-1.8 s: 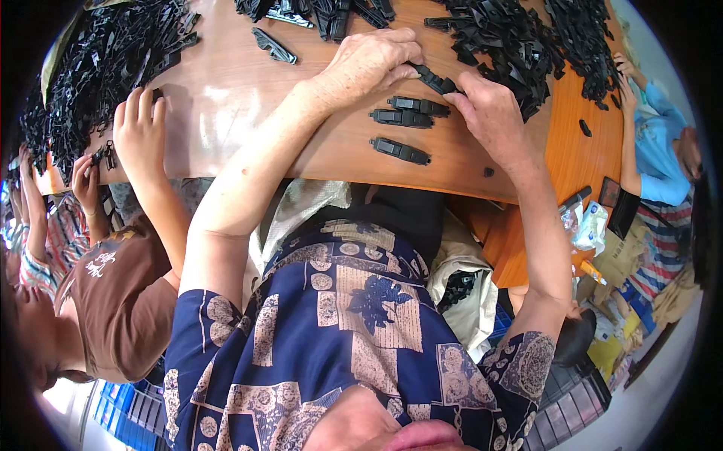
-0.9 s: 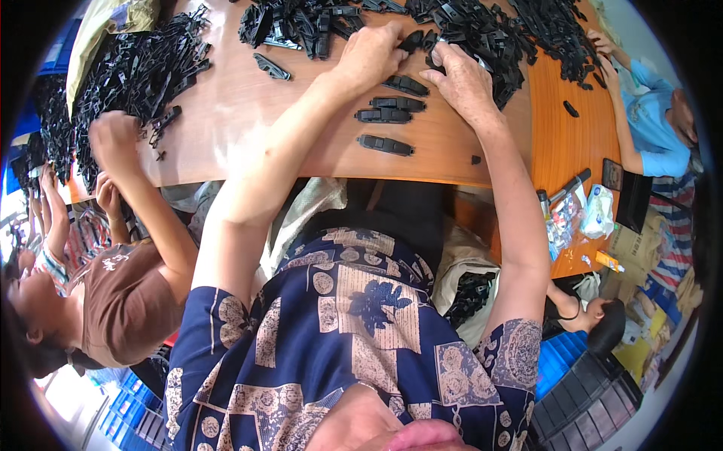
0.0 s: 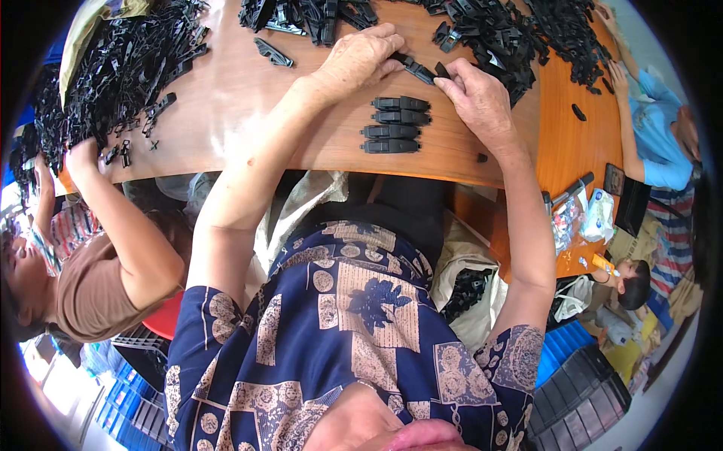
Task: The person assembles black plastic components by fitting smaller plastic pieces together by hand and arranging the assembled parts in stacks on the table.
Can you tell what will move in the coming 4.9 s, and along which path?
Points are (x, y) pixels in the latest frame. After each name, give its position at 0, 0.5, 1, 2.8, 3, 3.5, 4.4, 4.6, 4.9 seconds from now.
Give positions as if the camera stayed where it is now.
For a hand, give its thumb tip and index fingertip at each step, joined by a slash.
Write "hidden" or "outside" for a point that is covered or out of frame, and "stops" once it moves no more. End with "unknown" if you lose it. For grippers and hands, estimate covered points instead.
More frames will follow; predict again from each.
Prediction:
black plastic clip: (391, 147) (391, 147) (391, 147) (391, 147) (391, 147) (372, 165) hidden hidden hidden
black plastic clip: (391, 132) (391, 132) (391, 132) (391, 132) (391, 132) (367, 157) hidden hidden hidden
black plastic clip: (402, 118) (402, 118) (402, 118) (402, 118) (402, 118) (368, 142) hidden hidden hidden
black plastic clip: (401, 104) (401, 104) (401, 104) (401, 104) (401, 104) (366, 123) hidden hidden hidden
black plastic clip: (416, 70) (410, 65) (395, 93) (395, 93) (395, 93) (357, 102) hidden hidden hidden
black plastic clip: hidden hidden hidden (411, 65) (412, 60) (387, 88) hidden hidden hidden
black plastic clip: (273, 53) (273, 53) (281, 51) (243, 43) (243, 43) (243, 43) (243, 43) (243, 43) (236, 46)
small black plastic cap: (442, 71) (426, 69) hidden hidden hidden hidden hidden hidden hidden
left hand: (399, 64)/(407, 45) (403, 67)/(405, 54) (273, 55)/(274, 38) (402, 65)/(403, 51) (395, 85)/(386, 73) (394, 148)/(408, 153) (297, 185)/(310, 179) (298, 172)/(300, 162) (267, 53)/(252, 40)
right hand: (441, 80)/(455, 81) (424, 77)/(441, 72) (493, 62)/(493, 59) (417, 71)/(434, 67) (422, 69)/(437, 64) (396, 99)/(399, 86) (302, 165)/(292, 153) (304, 141)/(305, 130) (311, 123)/(310, 118)

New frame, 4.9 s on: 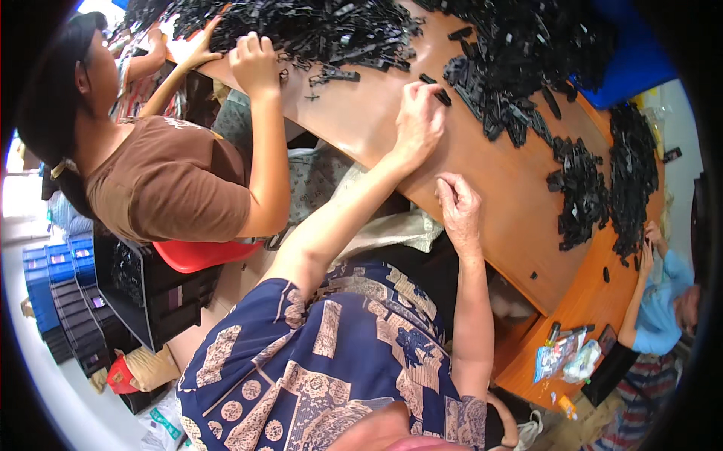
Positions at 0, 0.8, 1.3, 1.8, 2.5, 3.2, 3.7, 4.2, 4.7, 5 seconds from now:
left hand: (447, 112)/(444, 95) (454, 96)/(455, 85) (457, 94)/(459, 82) unknown
right hand: (441, 184)/(442, 180) (571, 171)/(587, 163) (571, 180)/(574, 172) (569, 184)/(572, 175) (563, 185)/(567, 181) (561, 190)/(564, 188) (561, 221)/(577, 211) (569, 209)/(578, 203) (605, 223)/(609, 221) (590, 220)/(593, 224)

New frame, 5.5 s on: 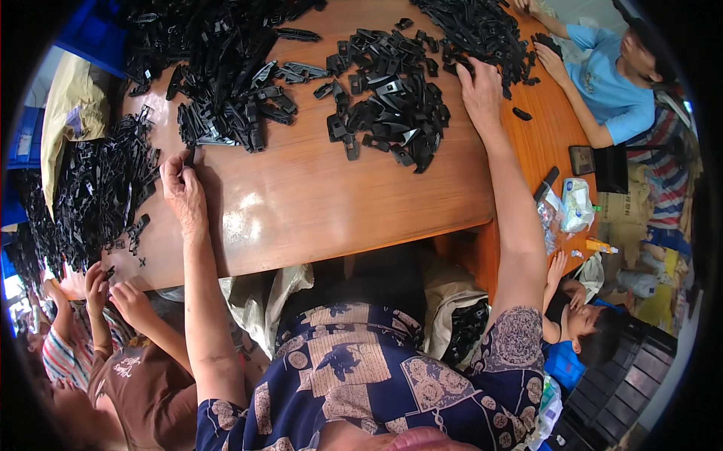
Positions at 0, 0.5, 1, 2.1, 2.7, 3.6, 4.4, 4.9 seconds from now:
black plastic clip: (189, 157) (189, 157) (192, 156) (199, 149) (225, 144) hidden hidden (293, 154)
left hand: (185, 169)/(187, 153) (186, 169)/(188, 154) (187, 170)/(190, 156) (194, 160)/(195, 143) (217, 151)/(217, 134) (292, 160)/(284, 156) (302, 170)/(292, 152) (299, 161)/(290, 152)
right hand: (457, 69)/(469, 59) (435, 65)/(438, 58) (448, 42)/(445, 35) (332, 84)/(334, 53) (351, 121)/(347, 110) (390, 66)/(395, 55) (352, 130)/(366, 130) (342, 151)/(337, 138)

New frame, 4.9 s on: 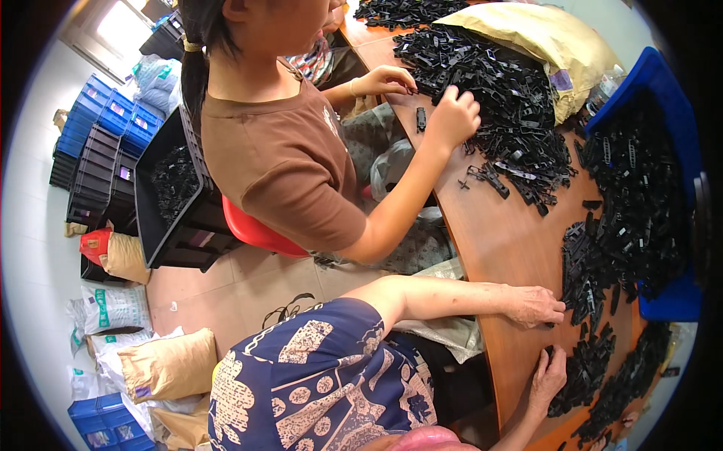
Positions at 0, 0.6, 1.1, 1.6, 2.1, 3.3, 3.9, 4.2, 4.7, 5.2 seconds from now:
left hand: (544, 328)/(550, 320) (541, 324)/(547, 315) (541, 325)/(546, 316) (541, 326)/(548, 316) (542, 326)/(548, 316) (545, 323)/(549, 315) (544, 323)/(549, 314) (544, 324)/(550, 314) (544, 216)/(547, 208) (555, 241)/(554, 225)

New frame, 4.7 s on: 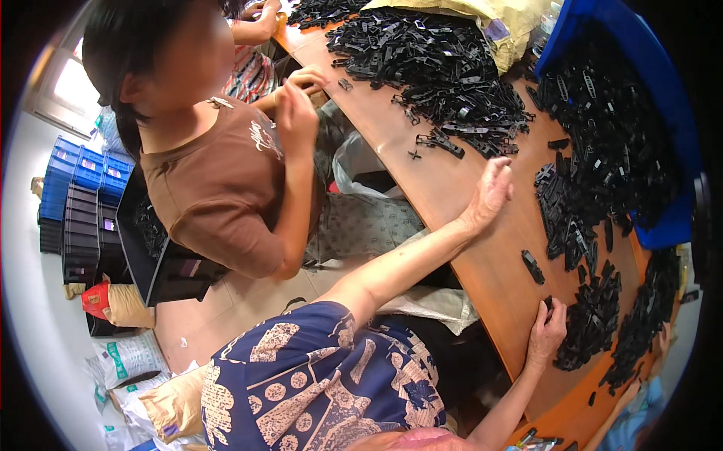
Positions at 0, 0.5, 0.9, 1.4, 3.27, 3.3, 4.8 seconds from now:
black plastic clip: (532, 266) (532, 266) (532, 266) (530, 265) (517, 319) stops
black plastic clip: hidden hidden hidden hidden (537, 277) (537, 276) (526, 310)
left hand: (506, 165)/(510, 158) (525, 189)/(522, 174) (531, 196)/(526, 183) (518, 260)/(524, 247) (534, 264)/(541, 262) (534, 264)/(542, 263) (513, 299)/(519, 286)
right hand: (545, 303)/(553, 299) (544, 302)/(550, 299) (543, 307)/(550, 303) (542, 301)/(548, 299) (549, 295)/(555, 291) (548, 295)/(555, 291) (558, 317)/(559, 308)

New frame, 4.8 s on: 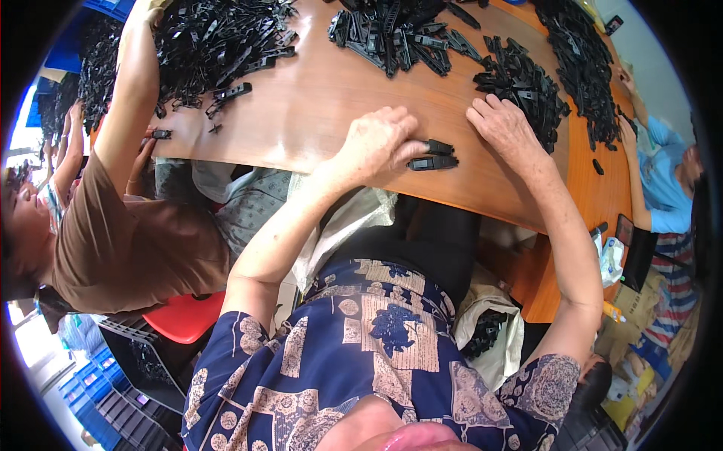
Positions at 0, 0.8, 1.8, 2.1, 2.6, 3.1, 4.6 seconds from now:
black plastic clip: hidden (397, 91) (422, 126) stops
black plastic clip: hidden (411, 64) (411, 64) (411, 64) (436, 105) (424, 102) (428, 115)
small black plastic cap: hidden (461, 118) (431, 126) hidden hidden hidden hidden
small black plastic cap: hidden hidden hidden hidden (494, 71) (461, 107) hidden
left hand: (417, 148)/(412, 132) (384, 107)/(368, 106) (408, 128)/(409, 117) (412, 103)/(415, 87) (426, 105)/(427, 92) (411, 103)/(411, 91) (397, 95)/(397, 79)
right hand: (486, 124)/(478, 115) (461, 125)/(463, 116) (430, 132)/(441, 124) (465, 92)/(470, 85) (494, 74)/(495, 71) (456, 110)/(459, 108) (475, 73)/(477, 66)

